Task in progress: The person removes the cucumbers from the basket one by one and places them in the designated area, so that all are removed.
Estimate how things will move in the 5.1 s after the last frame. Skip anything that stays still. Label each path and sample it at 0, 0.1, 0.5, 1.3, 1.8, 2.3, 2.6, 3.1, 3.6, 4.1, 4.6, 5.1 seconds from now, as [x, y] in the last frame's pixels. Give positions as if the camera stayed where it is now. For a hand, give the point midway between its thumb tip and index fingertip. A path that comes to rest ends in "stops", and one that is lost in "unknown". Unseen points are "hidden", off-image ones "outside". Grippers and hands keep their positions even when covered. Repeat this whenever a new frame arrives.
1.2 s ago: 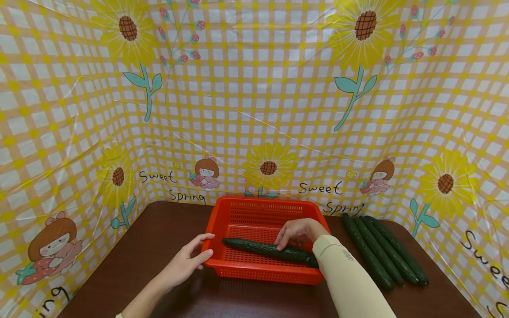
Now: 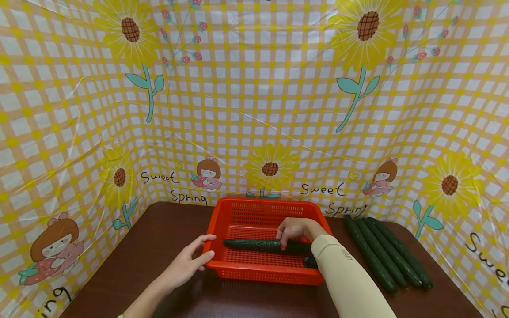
dark green cucumber: [268, 246] [268, 245] [268, 245] [268, 245] [269, 243] [270, 239] [273, 235] [276, 223] [282, 213] [289, 207] [302, 203] [316, 204]
right hand: [293, 242] [292, 242] [293, 242] [294, 242] [294, 241] [295, 237] [297, 233] [299, 222] [301, 213] [306, 208] [319, 206] [332, 207]

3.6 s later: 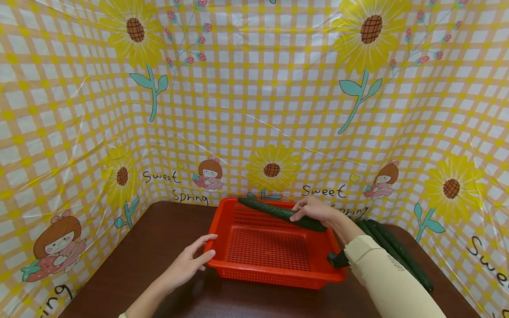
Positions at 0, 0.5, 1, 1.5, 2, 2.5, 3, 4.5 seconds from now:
dark green cucumber: [283, 214] [290, 208] [303, 204] [318, 205] [331, 207] [346, 216] [353, 227] [354, 251]
right hand: [302, 214] [308, 209] [320, 207] [334, 208] [348, 211] [358, 224] [363, 235] [368, 259]

